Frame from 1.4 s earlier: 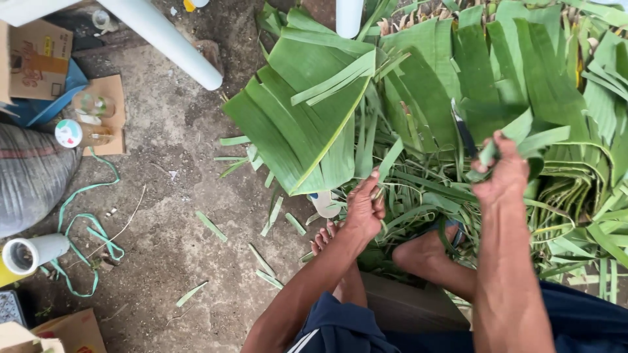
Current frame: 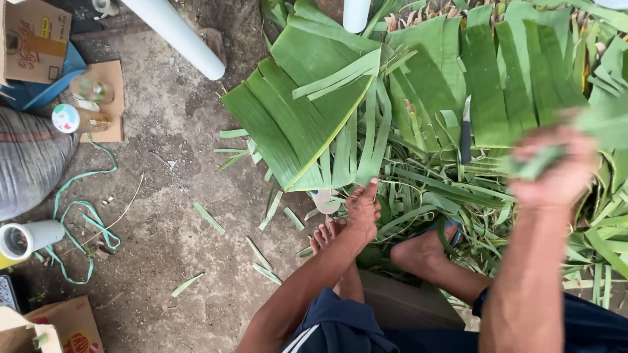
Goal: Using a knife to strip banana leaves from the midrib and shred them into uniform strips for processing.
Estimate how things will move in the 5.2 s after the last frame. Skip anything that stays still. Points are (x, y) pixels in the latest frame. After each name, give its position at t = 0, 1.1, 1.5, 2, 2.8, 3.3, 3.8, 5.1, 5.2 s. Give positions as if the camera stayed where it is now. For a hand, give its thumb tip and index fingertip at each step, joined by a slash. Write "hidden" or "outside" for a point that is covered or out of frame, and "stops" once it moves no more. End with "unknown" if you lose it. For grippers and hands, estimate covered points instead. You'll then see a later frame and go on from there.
bundle of banana leaf strips: (574, 142) (423, 137) (445, 142) (474, 121) (445, 135) (601, 63) (441, 141) (420, 152) (414, 152)
left hand: (379, 182)/(371, 191) (370, 165)/(365, 182) (374, 159)/(382, 164) (375, 164)/(375, 182) (371, 160)/(373, 181) (405, 200)/(395, 206) (391, 190)/(383, 192) (398, 171)/(395, 167) (397, 168)/(394, 166)
right hand: (509, 175)/(553, 121) (385, 167)/(393, 167) (403, 151)/(409, 161) (438, 123)/(452, 139) (401, 153)/(407, 160) (535, 86)/(535, 74) (415, 172)/(409, 176) (404, 176)/(397, 194) (407, 172)/(393, 191)

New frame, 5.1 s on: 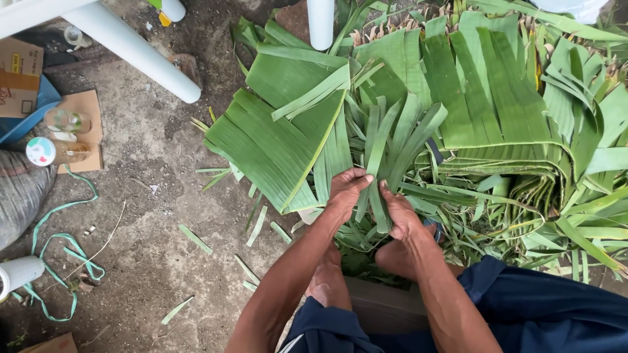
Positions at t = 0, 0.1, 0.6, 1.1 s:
bundle of banana leaf strips: (392, 157) (387, 158) (379, 159) (366, 161)
left hand: (373, 177)/(370, 173) (373, 174)/(370, 172) (371, 176)/(367, 174) (381, 180)/(397, 191)
right hand: (380, 181)/(376, 199) (382, 177)/(371, 197) (366, 185)/(361, 198) (348, 205)/(357, 218)

